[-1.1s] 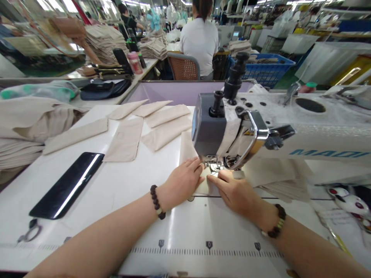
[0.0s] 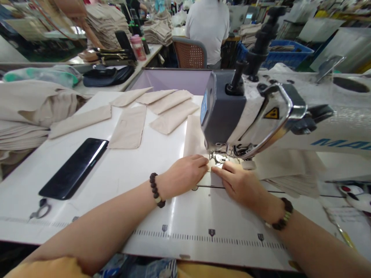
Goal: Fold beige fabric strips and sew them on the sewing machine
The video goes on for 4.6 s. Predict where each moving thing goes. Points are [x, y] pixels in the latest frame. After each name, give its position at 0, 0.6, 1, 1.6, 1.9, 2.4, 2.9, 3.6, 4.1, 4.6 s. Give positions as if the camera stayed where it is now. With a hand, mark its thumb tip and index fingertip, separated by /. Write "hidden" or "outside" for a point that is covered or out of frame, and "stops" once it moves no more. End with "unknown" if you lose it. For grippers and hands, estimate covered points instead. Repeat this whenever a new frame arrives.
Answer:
folded beige fabric strip: [196, 145] [195, 134] [189, 136] [173, 173] [175, 165] [176, 149] [177, 146] [167, 100] stops
folded beige fabric strip: [170, 101] [170, 101] [170, 101] [170, 101] [170, 101] [170, 101] [170, 101] [198, 176] [195, 154] [194, 152]
left hand: [208, 172]/[205, 174] [208, 164]/[209, 162] [209, 171]/[207, 166] [209, 192]/[206, 193] [205, 184]/[205, 184] [206, 166]/[210, 162] [204, 164]/[209, 157] [179, 162]/[181, 145] [208, 176]/[204, 172] [207, 176]/[208, 166]
right hand: [223, 175]/[212, 170] [224, 172]/[212, 164] [225, 173]/[215, 170] [225, 191]/[217, 193] [223, 183]/[215, 184] [223, 172]/[212, 166] [224, 173]/[212, 163] [225, 173]/[214, 167] [223, 182]/[215, 180] [222, 183]/[213, 179]

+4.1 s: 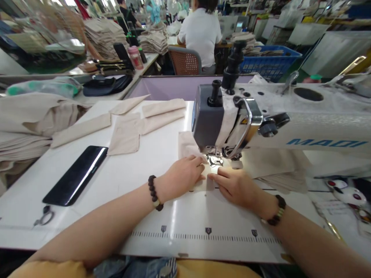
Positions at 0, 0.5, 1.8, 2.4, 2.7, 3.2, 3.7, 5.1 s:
folded beige fabric strip: [190, 157] [190, 155] [191, 153] [191, 144] [189, 139] [188, 136] [169, 160] [173, 166]
left hand: [204, 177]/[200, 174] [203, 177]/[204, 168] [204, 180]/[203, 180] [203, 169]/[204, 171] [204, 165]/[204, 167] [204, 165]/[205, 166] [205, 174]/[200, 171] [200, 185]/[206, 180]
right hand: [218, 182]/[211, 181] [217, 183]/[209, 180] [217, 181]/[209, 181] [218, 174]/[207, 167] [218, 173]/[207, 166] [218, 173]/[208, 165] [219, 173]/[207, 165] [217, 182]/[210, 181]

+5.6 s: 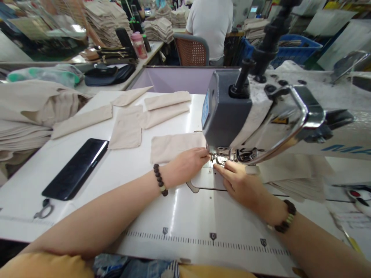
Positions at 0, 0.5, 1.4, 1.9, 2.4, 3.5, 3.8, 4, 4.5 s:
folded beige fabric strip: [178, 147] [176, 146] [189, 117] stops
folded beige fabric piece: [127, 127] [127, 127] [125, 120] [146, 103] [158, 101] stops
beige fabric panel: hidden hidden hidden [268, 166] [303, 173] [199, 208] [199, 201] [202, 205] [197, 200]
long folded beige fabric strip: [83, 121] [83, 121] [83, 121] [83, 121] [117, 105] stops
left hand: [208, 163]/[211, 163] [200, 162]/[201, 163] [146, 143]/[144, 134] [140, 116]/[139, 106] [149, 123]/[151, 114] [163, 212]/[173, 211] [159, 201]/[165, 197] [161, 197]/[167, 198] [159, 200]/[166, 180]
right hand: [224, 175]/[214, 166] [226, 175]/[214, 166] [256, 166]/[255, 174] [275, 158]/[267, 165] [307, 185]/[299, 195] [246, 249]/[232, 239] [237, 214]/[234, 183] [238, 219]/[236, 191] [229, 208]/[224, 195]

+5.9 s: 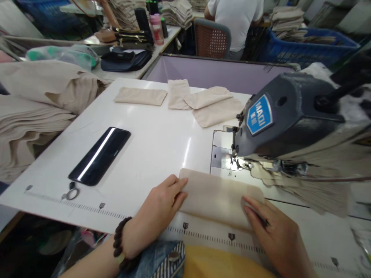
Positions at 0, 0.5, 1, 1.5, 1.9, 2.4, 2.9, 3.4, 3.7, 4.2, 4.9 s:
beige fabric panel: [219, 198] [215, 196] [217, 196] [218, 198] [217, 196] [218, 195] [217, 195] [218, 166] [222, 160] [219, 153] [220, 149]
left hand: [184, 190]/[189, 182] [185, 189]/[187, 180] [187, 189]/[186, 180] [191, 191]/[199, 185] [205, 195]/[208, 186] [215, 207]/[214, 179] [205, 209]/[207, 189] [223, 174]/[223, 170] [229, 175]/[230, 164] [228, 168]/[227, 160] [230, 183]/[225, 182]
right hand: [250, 208]/[243, 199] [253, 205]/[243, 197] [255, 203]/[252, 198] [259, 209]/[246, 197] [228, 213]/[224, 196] [222, 212]/[219, 190] [220, 215]/[220, 189] [243, 199]/[231, 193] [245, 193]/[235, 185] [241, 186]/[233, 178] [243, 192]/[233, 185]

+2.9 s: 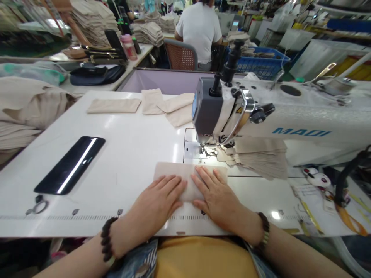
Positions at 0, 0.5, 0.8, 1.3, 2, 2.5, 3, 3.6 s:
beige fabric panel: [190, 181] [189, 157] [192, 151] [190, 145] [189, 142] [189, 138] [187, 130] [186, 124]
left hand: [178, 194]/[180, 178] [194, 163]/[194, 161] [200, 163]/[200, 155] [199, 158]/[198, 152] [200, 169]/[197, 170] [199, 164]/[197, 165] [199, 157]/[196, 160] [198, 154]/[197, 156]
right hand: [193, 198]/[192, 176] [209, 180]/[201, 177] [209, 174]/[204, 171] [207, 169]/[202, 166] [208, 173]/[203, 171] [206, 168]/[203, 164] [206, 165]/[203, 158] [207, 167]/[204, 162]

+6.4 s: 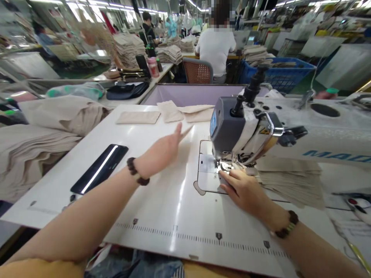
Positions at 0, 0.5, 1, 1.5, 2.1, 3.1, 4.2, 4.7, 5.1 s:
folded beige fabric strip: [183, 133] [202, 177] [203, 161] [203, 157] [205, 156] [203, 144] [186, 174] [188, 162] [187, 153]
left hand: [174, 147]/[183, 126] [201, 190]/[206, 182] [213, 179]/[211, 176] [213, 175]/[212, 173] [216, 190]/[212, 189] [214, 172]/[214, 174] [214, 201]/[213, 203] [212, 183]/[217, 180] [213, 174]/[219, 173]
right hand: [222, 183]/[219, 173] [223, 184]/[220, 177] [223, 189]/[219, 185] [222, 185]/[218, 180] [223, 191]/[219, 188] [222, 182]/[219, 172] [224, 199]/[221, 196] [223, 184]/[219, 178] [223, 184]/[219, 173]

